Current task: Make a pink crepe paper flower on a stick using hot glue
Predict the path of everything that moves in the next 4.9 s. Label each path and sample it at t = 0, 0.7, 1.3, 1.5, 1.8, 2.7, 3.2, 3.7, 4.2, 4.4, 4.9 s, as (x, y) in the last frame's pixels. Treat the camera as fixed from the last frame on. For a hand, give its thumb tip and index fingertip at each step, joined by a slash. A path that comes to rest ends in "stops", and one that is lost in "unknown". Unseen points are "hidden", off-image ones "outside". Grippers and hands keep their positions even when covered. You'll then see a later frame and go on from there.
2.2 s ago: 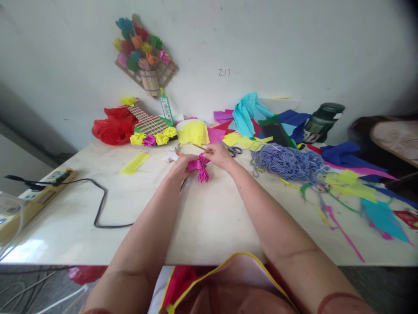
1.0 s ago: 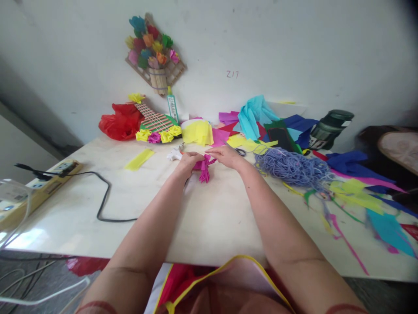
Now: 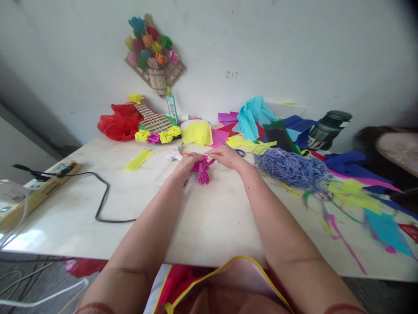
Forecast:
thin wooden stick: (212, 155) hidden hidden hidden (215, 156) (223, 155) stops

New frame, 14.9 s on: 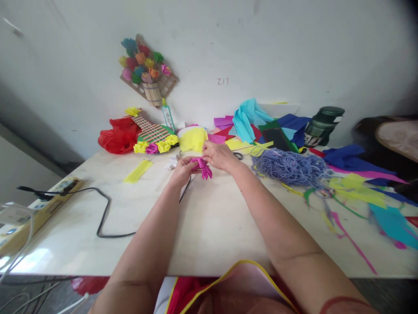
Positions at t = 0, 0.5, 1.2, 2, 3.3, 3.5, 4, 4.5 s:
left hand: (200, 162)/(202, 160) (201, 161)/(202, 161) (198, 161)/(198, 160) (199, 161)/(199, 160) (195, 162)/(195, 162) stops

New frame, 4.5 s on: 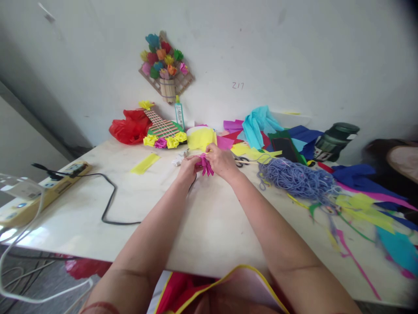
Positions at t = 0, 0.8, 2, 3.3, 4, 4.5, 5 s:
pink crepe paper flower: (205, 164) (203, 165) (202, 160) (201, 158) (200, 157) (198, 155) (197, 154)
left hand: (203, 160)/(203, 159) (201, 160)/(200, 158) (205, 157)/(202, 155) (204, 154)/(203, 153) (202, 153)/(202, 149) (201, 152)/(198, 151) (200, 151)/(196, 145)

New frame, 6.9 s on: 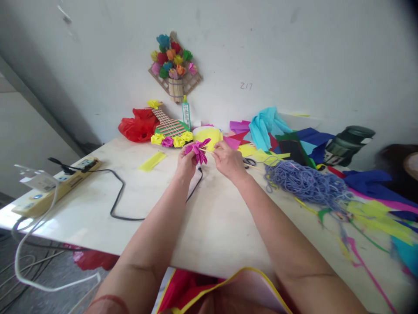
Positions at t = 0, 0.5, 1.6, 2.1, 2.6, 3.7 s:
pink crepe paper flower: (197, 151) (188, 146) (175, 145) (177, 146) (195, 159) (196, 161)
thin wooden stick: (229, 160) (242, 167) (234, 179) (234, 179) hidden hidden
white hot glue gun: (184, 160) (184, 160) (191, 158) (219, 151) (226, 156) (221, 158)
left hand: (198, 148)/(194, 144) (189, 144)/(185, 140) (175, 141)/(173, 140) (180, 146)/(178, 143) (195, 157)/(194, 153) (198, 157)/(196, 153)
right hand: (213, 154)/(212, 154) (225, 159)/(224, 159) (193, 161)/(197, 159) (214, 156)/(215, 154) (220, 162)/(220, 165) (214, 165)/(218, 168)

